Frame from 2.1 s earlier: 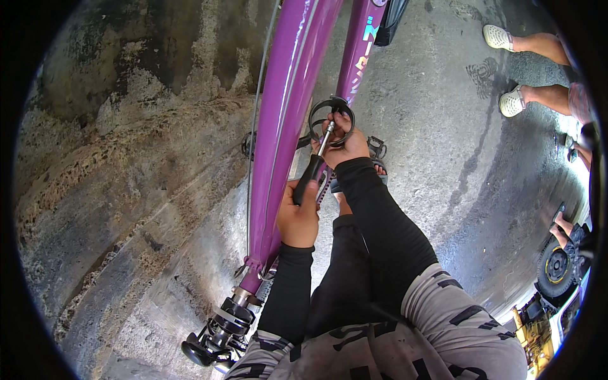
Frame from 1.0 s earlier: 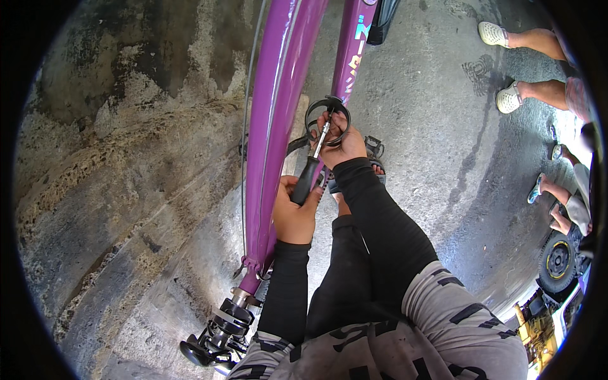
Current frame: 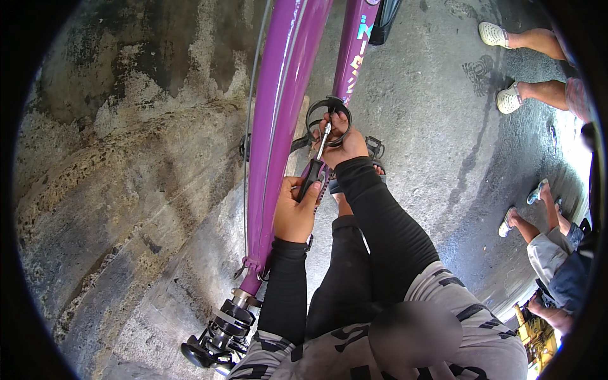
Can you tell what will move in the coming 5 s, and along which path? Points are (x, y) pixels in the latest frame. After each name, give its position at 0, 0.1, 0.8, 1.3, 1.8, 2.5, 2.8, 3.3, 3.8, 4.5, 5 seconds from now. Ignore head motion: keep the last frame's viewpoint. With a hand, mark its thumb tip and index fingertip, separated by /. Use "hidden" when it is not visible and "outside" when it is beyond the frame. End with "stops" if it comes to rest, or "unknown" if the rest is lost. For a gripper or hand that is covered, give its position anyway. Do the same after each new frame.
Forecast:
black-handled screwdriver: (314, 163) (316, 163) (313, 177) stops
left hand: (317, 182)/(307, 182) (317, 182)/(307, 183) (300, 192)/(307, 199) (301, 198)/(306, 203) stops

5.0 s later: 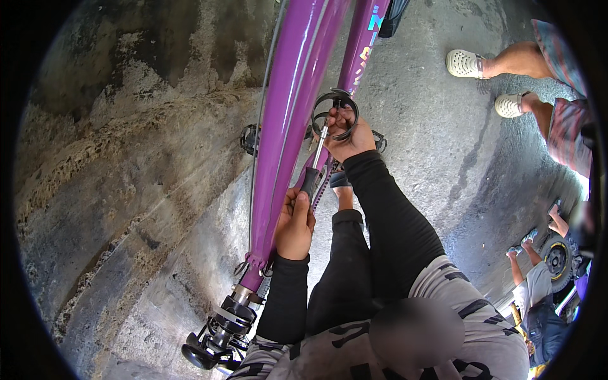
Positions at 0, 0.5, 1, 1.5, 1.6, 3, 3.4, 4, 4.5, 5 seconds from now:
black-handled screwdriver: (313, 171) (314, 170) (317, 173) (326, 165) (325, 166) (323, 163) (317, 159) stops
left hand: (301, 191)/(305, 195) (302, 191)/(306, 194) (306, 194)/(310, 197) (320, 179)/(321, 185) (320, 177)/(320, 182) (304, 165)/(319, 167) (293, 174)/(311, 177) (294, 168)/(307, 169) (311, 170)/(304, 167) (312, 171)/(303, 166)
right hand: (343, 107)/(340, 109) (344, 108)/(345, 108) (345, 109)/(343, 111) (337, 150)/(323, 148) (332, 150)/(320, 147) (322, 152)/(319, 146) (324, 150)/(317, 140) (319, 147)/(315, 135) (319, 151)/(313, 135) (316, 154)/(312, 136)

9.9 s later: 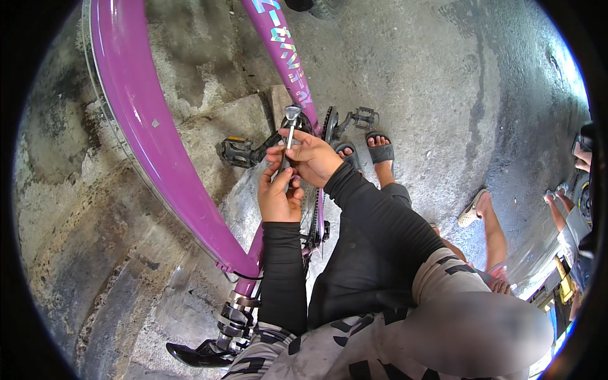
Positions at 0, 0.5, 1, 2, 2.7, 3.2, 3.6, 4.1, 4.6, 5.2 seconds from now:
black-handled screwdriver: (287, 152) (287, 153) (286, 155) (287, 153) (287, 155) (288, 157) (286, 154) (284, 155) (286, 160) (264, 166)
left hand: (287, 168)/(281, 164) (287, 170)/(281, 165) (286, 170)/(280, 164) (283, 169)/(275, 165) (284, 174)/(278, 168) (295, 176)/(279, 164) (287, 172)/(277, 166) (291, 166)/(283, 170) (289, 166)/(284, 175) (274, 172)/(269, 177)
right hand: (285, 143)/(280, 132) (281, 149)/(279, 141) (285, 151)/(277, 146) (287, 147)/(283, 138) (281, 153)/(280, 142) (286, 153)/(285, 138) (280, 146)/(287, 144) (298, 125)/(300, 111) (309, 121)/(301, 108) (293, 125)/(291, 128)

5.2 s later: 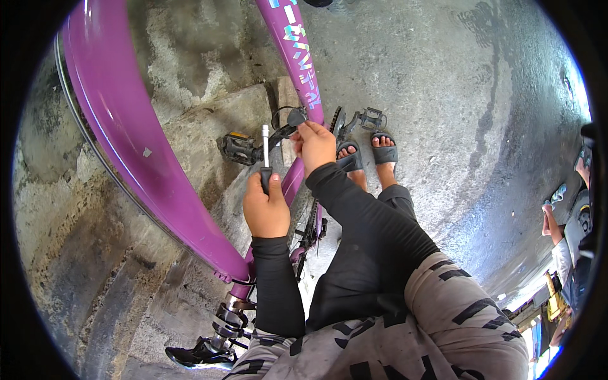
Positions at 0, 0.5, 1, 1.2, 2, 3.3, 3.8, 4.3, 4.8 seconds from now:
right hand: (299, 125)/(296, 127) (302, 112)/(296, 112) (305, 111)/(296, 111) (307, 111)/(300, 112) (300, 107)/(300, 110) (297, 107)/(286, 107) stops

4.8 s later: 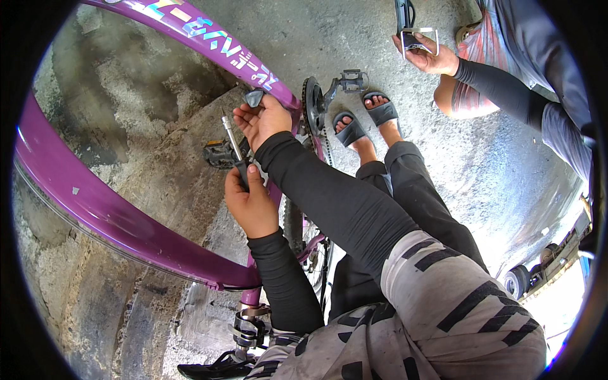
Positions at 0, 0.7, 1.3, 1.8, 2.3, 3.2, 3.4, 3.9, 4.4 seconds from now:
black bottle cage: (254, 99) (254, 100) (252, 100) (256, 99) (255, 100) (257, 99) (259, 100) (261, 101) (277, 124)
right hand: (264, 95)/(252, 100) (259, 95)/(250, 100) (262, 96)/(252, 100) (262, 96)/(252, 100) (262, 98)/(254, 99) (262, 95)/(255, 100) (259, 96)/(251, 101) (269, 98)/(260, 103) (283, 131)/(275, 142)

